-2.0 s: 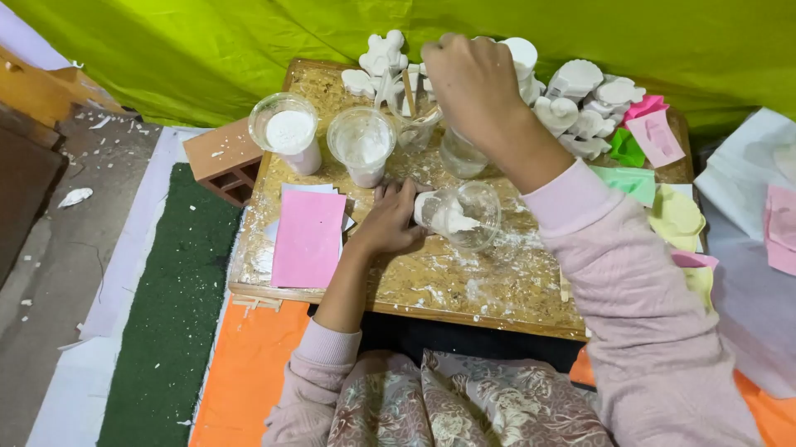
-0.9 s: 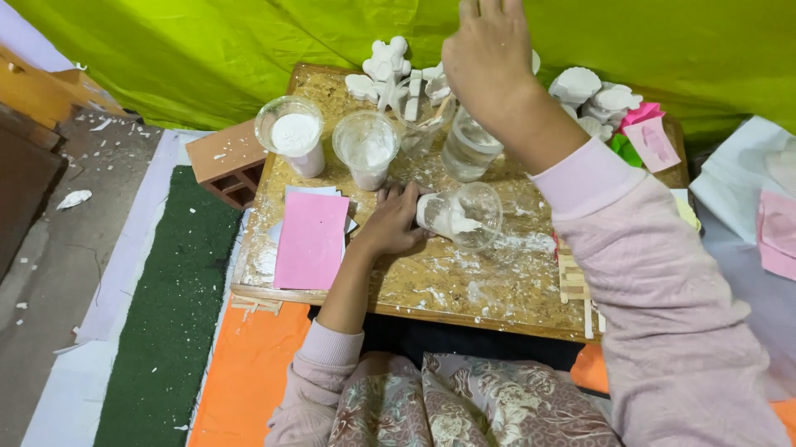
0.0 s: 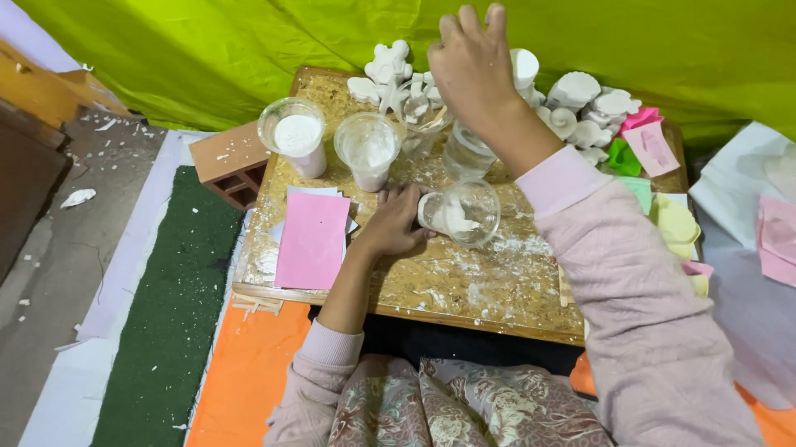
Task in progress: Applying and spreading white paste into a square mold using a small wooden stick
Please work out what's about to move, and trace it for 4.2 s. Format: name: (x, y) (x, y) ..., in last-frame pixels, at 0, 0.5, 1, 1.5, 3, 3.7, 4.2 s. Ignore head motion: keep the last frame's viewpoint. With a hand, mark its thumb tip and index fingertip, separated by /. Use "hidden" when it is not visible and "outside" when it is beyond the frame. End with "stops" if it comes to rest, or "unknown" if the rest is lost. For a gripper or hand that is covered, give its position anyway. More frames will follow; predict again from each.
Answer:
clear plastic cup with white paste: (459, 214) (446, 194) (429, 190) stops
clear plastic spoon: (423, 104) (450, 64) (478, 63) (493, 87) (522, 60) (718, 151) (663, 150)
small white plaster lump: (442, 76) (434, 84) (445, 77) (448, 73) (440, 45) (445, 70) hidden
left hand: (431, 235)/(425, 204) (436, 234)/(424, 190) (374, 245)/(384, 231) (454, 69)/(453, 77) (433, 52)/(443, 43) (443, 73)/(443, 58) (411, 237)/(390, 226)
right hand: (460, 62)/(458, 73) (467, 37)/(482, 45) (524, 34)/(529, 47) (532, 101)/(539, 97) (531, 91)/(542, 83) (707, 159)/(721, 182) (644, 172)/(665, 176)

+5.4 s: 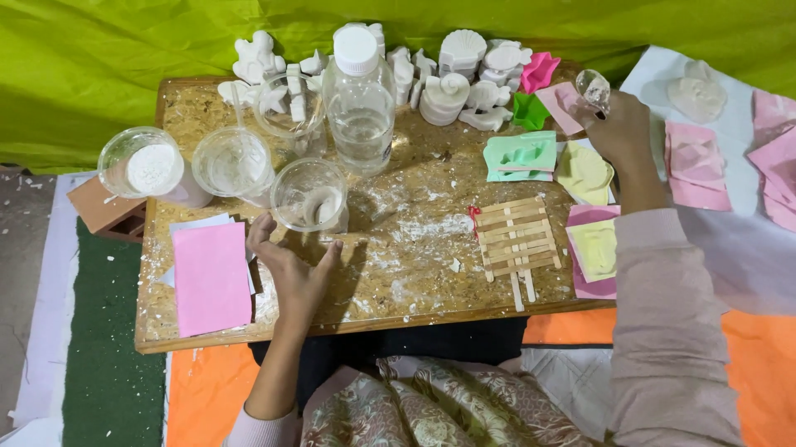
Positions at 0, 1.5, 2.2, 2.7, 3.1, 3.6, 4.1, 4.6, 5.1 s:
clear plastic cup with white paste: (311, 197) (293, 206) (296, 205) (297, 219) (286, 234) (314, 240) (322, 223) (339, 215) (342, 210)
clear plastic spoon: (593, 93) hidden (437, 212) (439, 209) (424, 208) (430, 208) (399, 214) (420, 215) (438, 186)
mint green square silicone mold: (520, 154) (412, 226) (371, 236) (371, 236) (368, 232) (367, 227) (372, 225) (379, 219) (379, 219)
left hand: (335, 239)/(269, 219) (327, 233)/(288, 200) (334, 234)/(299, 201) (327, 229)/(298, 199) (319, 230)/(292, 206) (329, 236)/(302, 201) (297, 244)/(287, 181) (299, 234)/(299, 183) (293, 192)/(292, 175)
right hand: (574, 105)/(602, 125) (456, 219)/(448, 222) (422, 230)/(423, 217) (425, 216)/(435, 190) (396, 232)/(403, 200) (428, 228)/(432, 207) (388, 233)/(408, 201) (417, 236)/(431, 209) (436, 206)/(441, 215)

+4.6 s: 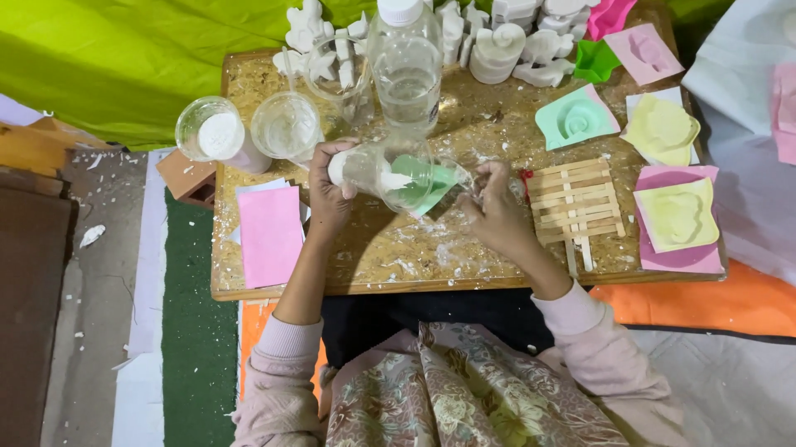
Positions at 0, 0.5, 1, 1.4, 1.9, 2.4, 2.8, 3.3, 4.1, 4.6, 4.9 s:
clear plastic cup with white paste: (383, 175) (384, 170) (387, 171) (402, 168) (402, 157) (377, 180) (378, 174) (405, 154) stops
clear plastic spoon: (466, 179) (486, 147) (474, 158) (476, 178) (469, 167) (385, 165) (383, 164) (407, 150) (409, 154) (414, 156) (416, 157)
mint green square silicone mold: (423, 184) (423, 184) (436, 170) (439, 177) (452, 177) stops
left hand: (345, 193)/(345, 145) (340, 153)/(339, 138) (358, 155)/(353, 147) (371, 138)/(367, 136) (343, 124)/(362, 122) (342, 128)/(374, 130) (342, 123)/(374, 129) (345, 104)/(378, 107) (352, 108)/(377, 110) (351, 111)/(374, 122) (343, 116)/(361, 135)
right hand: (463, 200)/(478, 172) (483, 168)/(489, 178) (464, 193)/(476, 186) (467, 204)/(474, 201) (499, 179)/(489, 164) (400, 180)/(407, 188) (404, 168)/(407, 169) (442, 160)/(423, 146) (454, 166)/(426, 156) (457, 167)/(437, 161) (458, 161)/(447, 163)

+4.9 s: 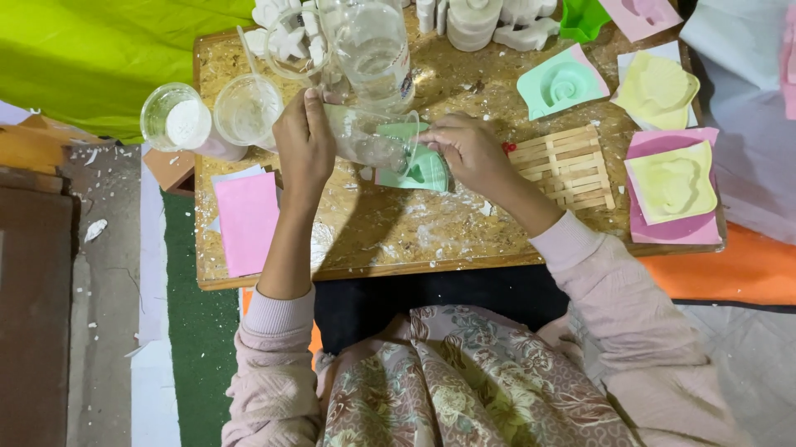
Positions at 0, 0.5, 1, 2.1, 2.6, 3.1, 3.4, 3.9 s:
clear plastic cup with white paste: (371, 138) (370, 137) (369, 137) (357, 150) (345, 151) stops
clear plastic spoon: (388, 137) (389, 136) (393, 135) (412, 139) (410, 144) (407, 142) (405, 142) (402, 145)
left hand: (302, 96)/(327, 116) (302, 92)/(329, 113) (300, 95)/(333, 107) (285, 116)/(318, 117) (265, 127)/(302, 121) (258, 128)/(298, 123) stops
right hand: (432, 139)/(421, 141) (435, 139)/(423, 141) (438, 135)/(429, 138) (458, 112)/(434, 120) (442, 124)/(429, 123) (439, 120)/(423, 115) (441, 114)/(426, 113) (428, 116)/(420, 116)

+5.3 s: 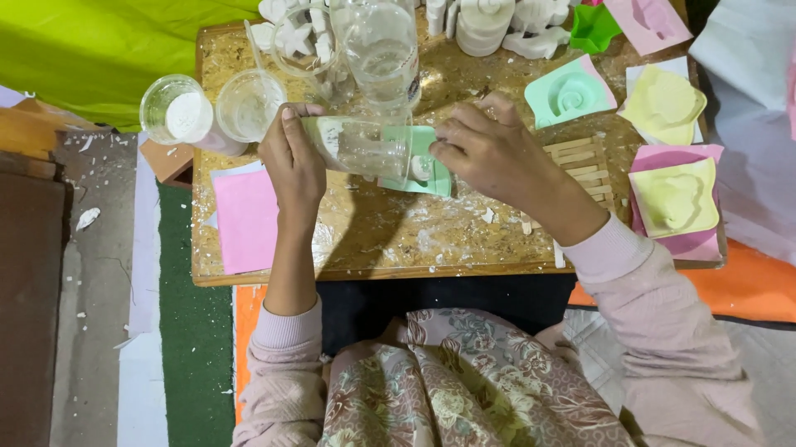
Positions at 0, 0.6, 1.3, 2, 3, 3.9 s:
clear plastic spoon: (424, 164) (388, 129) (377, 141) (401, 135) (407, 145) (415, 153)
left hand: (283, 117)/(322, 118) (288, 114)/(328, 113) (293, 108)/(334, 110) (296, 108)/(333, 109) (291, 114)/(331, 110) (282, 119)/(322, 115)
right hand: (441, 146)/(444, 154) (437, 125)/(417, 122) (420, 141)/(403, 140) (456, 120)/(439, 133) (446, 111)/(424, 116) (444, 125)/(431, 125)

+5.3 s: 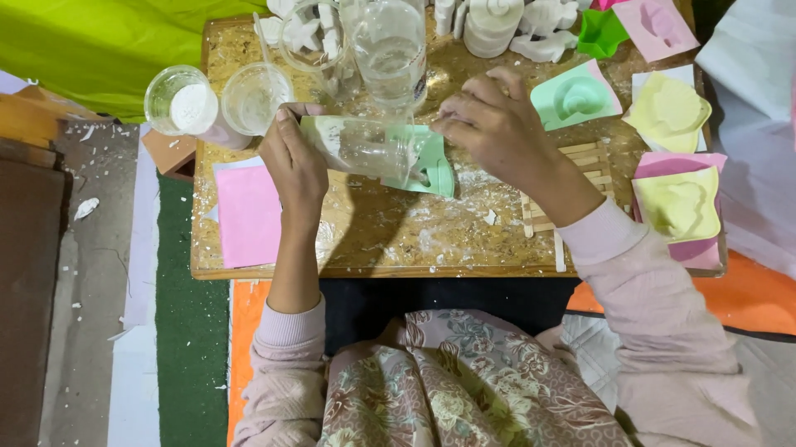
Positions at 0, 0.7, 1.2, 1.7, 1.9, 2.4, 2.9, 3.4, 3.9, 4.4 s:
clear plastic spoon: (419, 147) (429, 163) (429, 164) (427, 166) (428, 167) (399, 130) (360, 134) (363, 130) (368, 120) (385, 131)
left hand: (278, 113)/(321, 110) (277, 113)/(323, 111) (278, 112)/(324, 108) (281, 113)/(324, 107) (278, 108)/(325, 106) (275, 118)/(318, 109) (282, 114)/(322, 107) (285, 110)/(327, 108) (283, 104)/(326, 102) (290, 97)/(334, 99)
right hand: (445, 128)/(438, 122) (448, 131)/(450, 148) (449, 129)/(449, 147) (445, 133)/(445, 147) (453, 131)/(446, 148) (458, 116)/(446, 117) (398, 139)/(386, 146) (411, 137)/(406, 156) (428, 123)/(409, 126) (451, 132)/(428, 138)

